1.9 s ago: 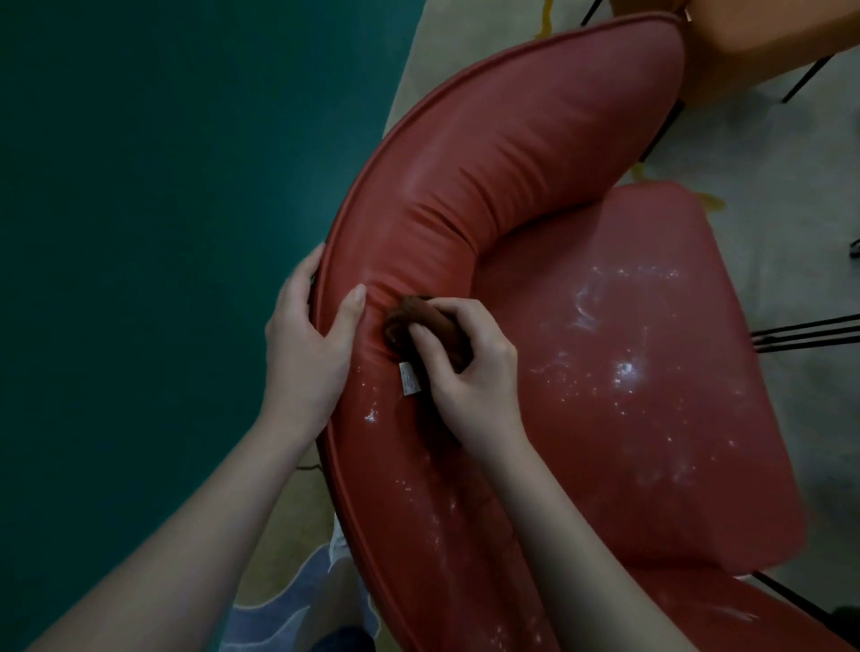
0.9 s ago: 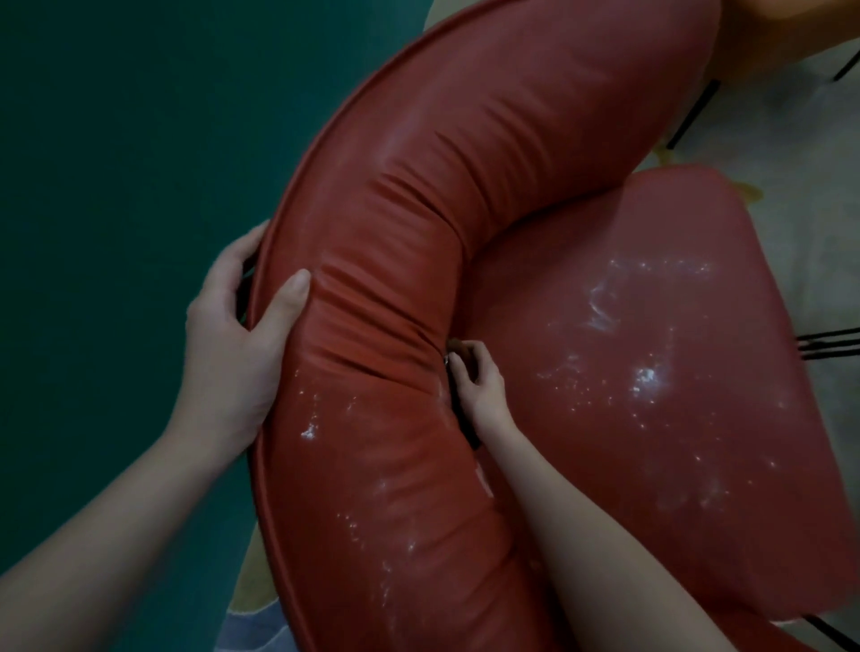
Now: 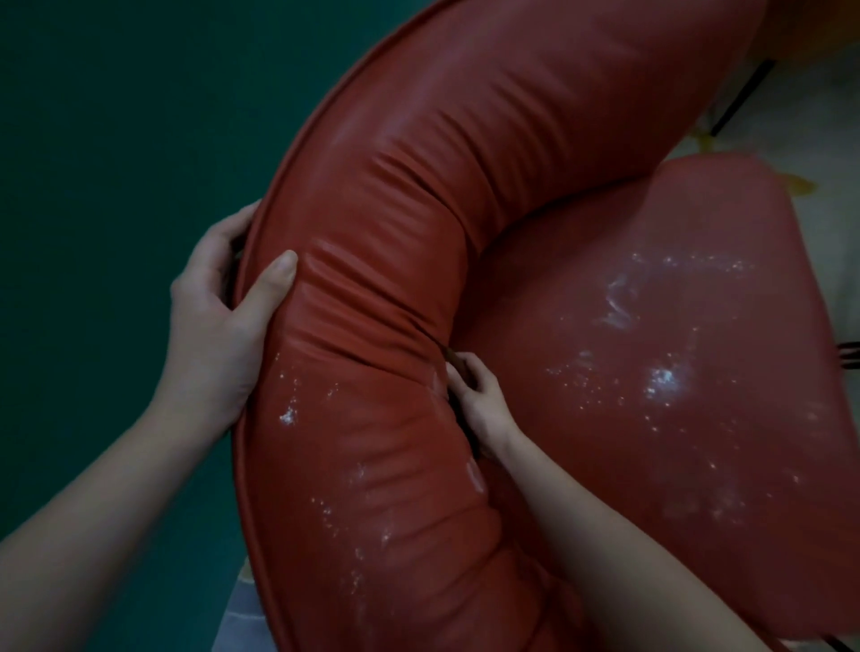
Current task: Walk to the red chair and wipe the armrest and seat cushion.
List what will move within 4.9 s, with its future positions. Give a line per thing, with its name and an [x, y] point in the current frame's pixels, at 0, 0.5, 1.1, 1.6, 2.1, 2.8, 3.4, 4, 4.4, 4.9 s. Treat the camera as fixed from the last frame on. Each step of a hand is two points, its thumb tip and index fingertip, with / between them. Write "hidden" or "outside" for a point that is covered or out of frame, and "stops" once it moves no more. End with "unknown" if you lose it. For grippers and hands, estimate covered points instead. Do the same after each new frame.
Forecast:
folded brown cloth with white tag: [461, 379] [457, 386] [446, 396] [422, 423] [395, 442] [318, 439] [299, 467] [373, 453] [384, 528] [462, 469]
left hand: [292, 254]/[275, 206] [291, 254]/[271, 205] [291, 253]/[272, 204] [290, 253]/[273, 204] [271, 245]/[271, 207] [241, 325]/[254, 271] [252, 326]/[248, 274] [262, 361]/[233, 310] [274, 369]/[223, 319] [272, 372]/[219, 321]
right hand: [442, 366]/[437, 366] [436, 374]/[433, 373] [429, 381]/[424, 376] [406, 389]/[400, 389] [379, 417]/[381, 394] [286, 426]/[288, 394] [278, 458]/[261, 432] [346, 441]/[347, 412] [369, 535]/[351, 479] [453, 455]/[437, 425]

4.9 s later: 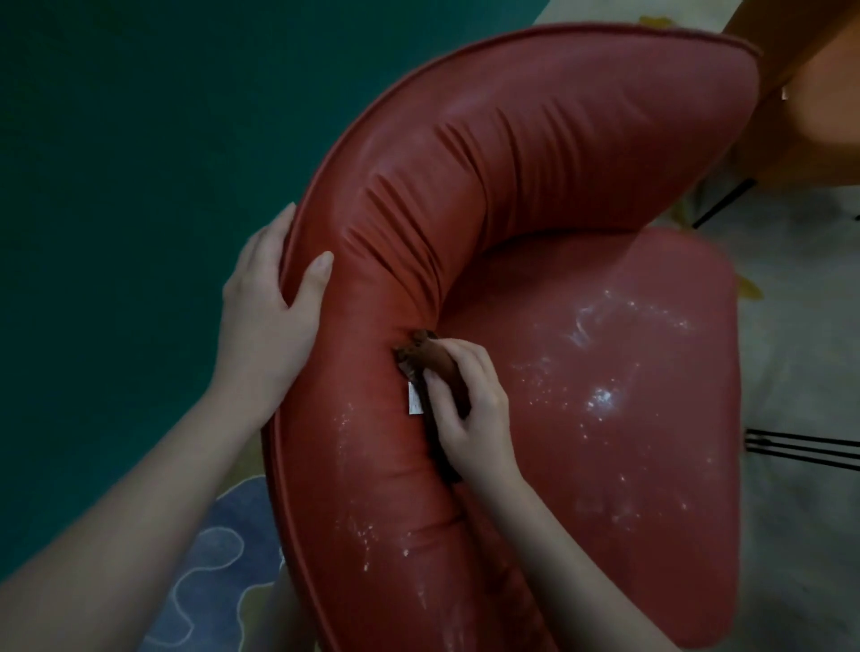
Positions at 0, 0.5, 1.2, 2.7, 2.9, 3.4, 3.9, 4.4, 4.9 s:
folded brown cloth with white tag: [438, 382] [449, 390] [434, 412] [412, 436] [395, 383] [361, 421] [349, 502] [372, 557] [467, 500]
left hand: [324, 251]/[290, 203] [320, 250]/[291, 203] [324, 252]/[290, 201] [323, 251]/[291, 204] [325, 249]/[291, 200] [290, 348]/[271, 295] [291, 350]/[273, 295] [292, 362]/[265, 310] [345, 417]/[262, 361]
right hand: [435, 368]/[428, 344] [437, 382]/[437, 364] [417, 405]/[414, 394] [398, 432]/[402, 402] [385, 379]/[388, 353] [347, 422]/[333, 394] [338, 501]/[308, 476] [361, 553]/[338, 535] [458, 488]/[447, 462]

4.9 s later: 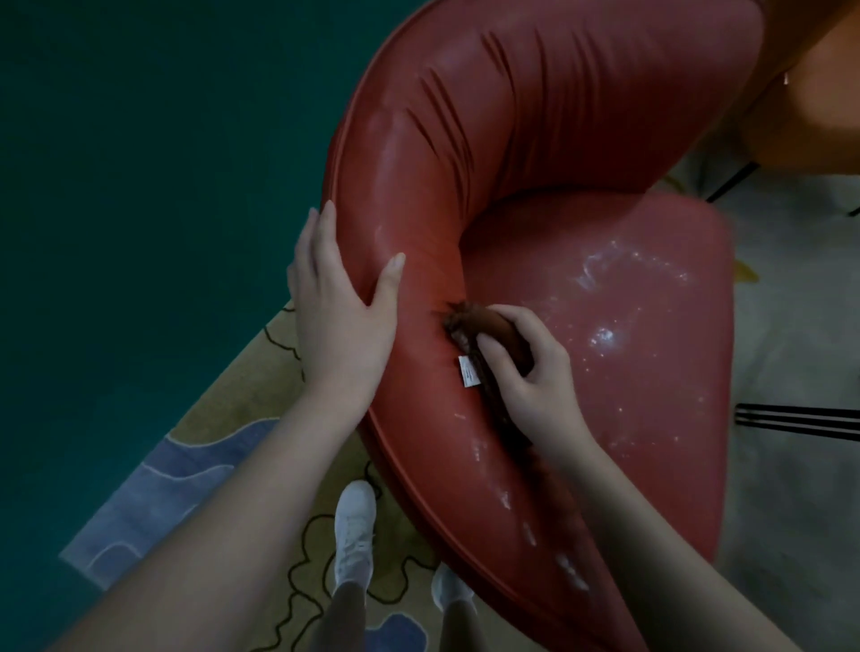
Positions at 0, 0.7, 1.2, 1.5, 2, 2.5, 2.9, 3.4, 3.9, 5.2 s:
folded brown cloth with white tag: [492, 347] [478, 369] [465, 396] [469, 396] [500, 384] [517, 407] [507, 404] [519, 499] [524, 500] [554, 435]
left hand: [393, 254]/[324, 201] [393, 257]/[322, 201] [401, 256]/[325, 198] [401, 256]/[324, 203] [392, 258]/[324, 203] [393, 256]/[323, 203] [401, 341]/[320, 301] [403, 355]/[326, 312] [402, 353]/[324, 313] [463, 432]/[372, 410]
right hand: [485, 335]/[476, 316] [460, 364]/[458, 357] [450, 395]/[445, 387] [448, 395]/[444, 393] [480, 374]/[472, 373] [505, 392]/[489, 375] [496, 391]/[480, 371] [500, 494]/[475, 477] [506, 494]/[487, 476] [537, 424]/[524, 416]

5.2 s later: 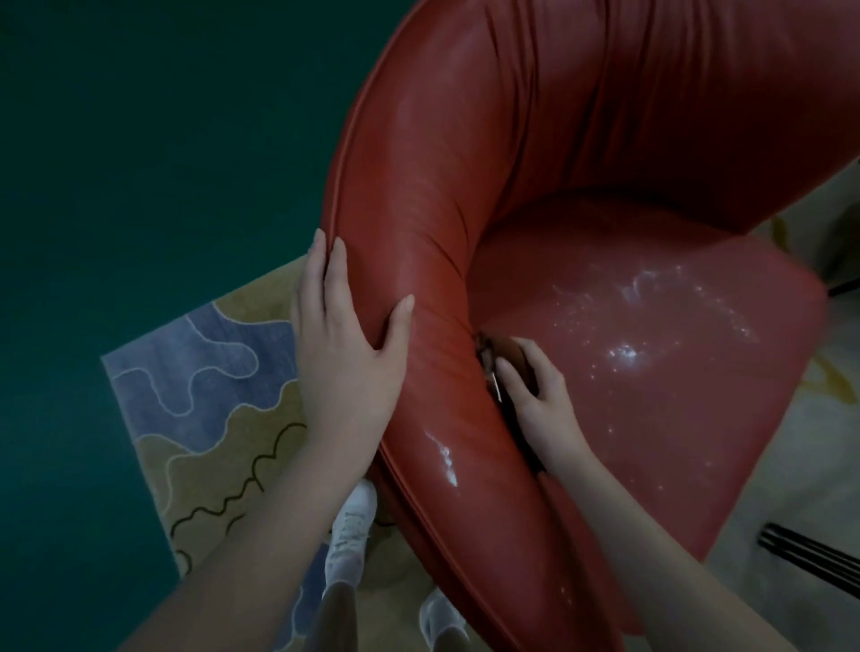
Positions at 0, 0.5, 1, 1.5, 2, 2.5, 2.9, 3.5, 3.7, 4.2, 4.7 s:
folded brown cloth with white tag: [508, 376] [498, 398] [490, 414] [517, 420] [479, 406] [473, 429] [477, 468] [491, 471] [498, 494] [533, 515] [527, 447]
left hand: [404, 292]/[333, 235] [405, 295]/[334, 237] [404, 293]/[334, 238] [400, 293]/[333, 241] [400, 292]/[337, 241] [400, 293]/[339, 241] [402, 293]/[338, 242] [400, 414]/[333, 372] [393, 417]/[336, 377] stops

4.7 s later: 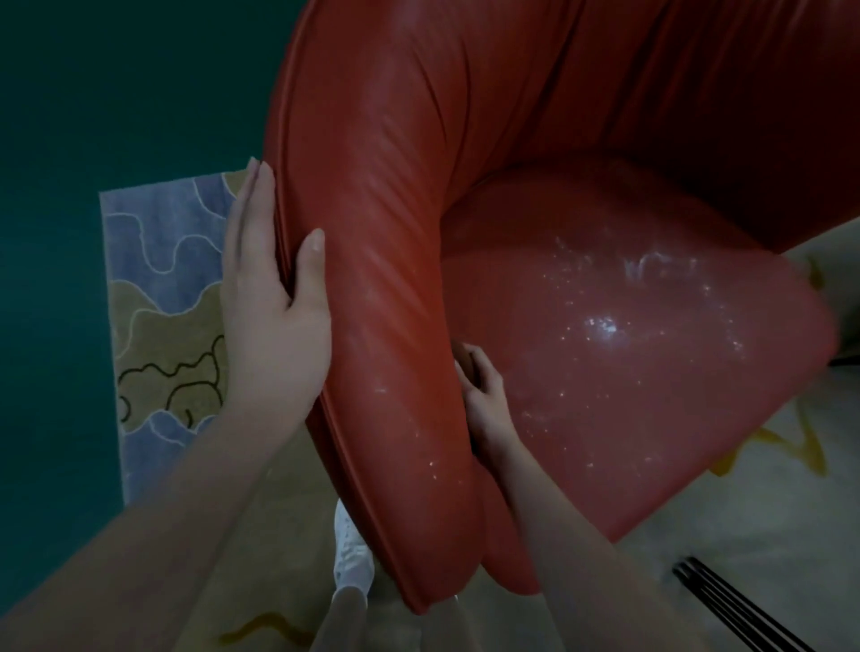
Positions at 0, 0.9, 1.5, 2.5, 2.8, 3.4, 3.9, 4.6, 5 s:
folded brown cloth with white tag: [465, 366] [467, 434] [488, 434] [400, 404] [415, 336] [451, 444] [494, 491] [616, 520] [666, 524]
left hand: [307, 231]/[255, 162] [306, 232]/[256, 167] [306, 231]/[255, 165] [306, 226]/[261, 168] [307, 228]/[260, 167] [300, 231]/[260, 185] [378, 431]/[302, 385] outside/[479, 623] [595, 624]/[522, 552]
right hand: [443, 359]/[439, 353] [433, 409]/[434, 405] [477, 408]/[465, 402] [397, 394]/[388, 365] [405, 324]/[402, 301] [445, 427]/[441, 402] [492, 478]/[483, 448] [601, 508]/[594, 485] [651, 507]/[644, 489]

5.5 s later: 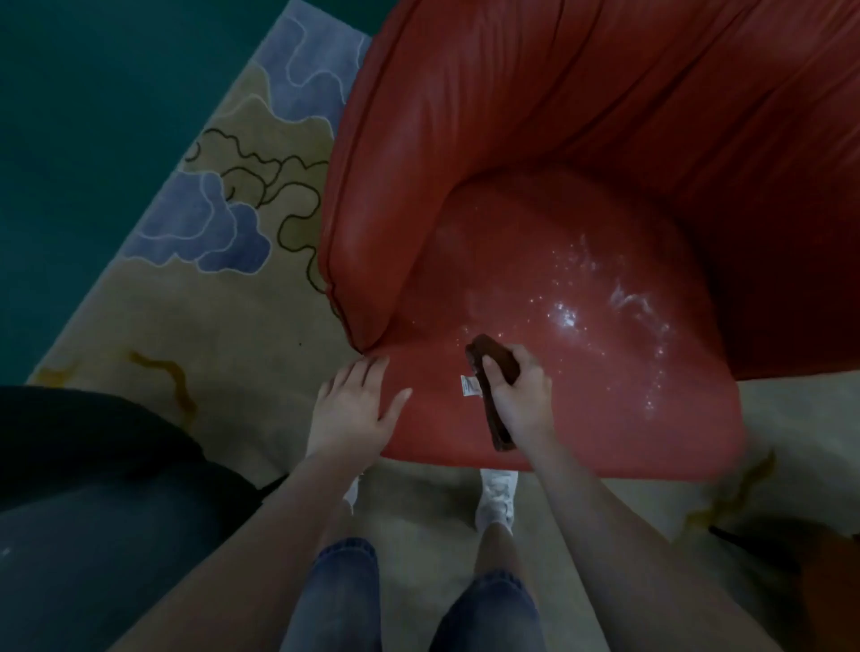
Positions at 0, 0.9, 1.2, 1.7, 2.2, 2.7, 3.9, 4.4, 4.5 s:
folded brown cloth with white tag: [493, 378] [511, 368] [499, 377] [387, 383] [399, 384] [414, 370] [424, 289] [440, 263] [420, 274]
left hand: [407, 387]/[380, 366] [412, 427]/[378, 417] [431, 447]/[396, 443] [424, 443]/[378, 446] [426, 445]/[382, 445] [422, 444]/[381, 444] [434, 356]/[394, 344] [428, 351]/[392, 342] [428, 351]/[392, 341]
right hand: [487, 356]/[491, 350] [495, 356]/[490, 342] [484, 373]/[473, 360] [384, 389]/[371, 376] [398, 390]/[386, 379] [415, 380]/[401, 369] [409, 294]/[395, 279] [427, 261]/[420, 246] [409, 274]/[399, 260]

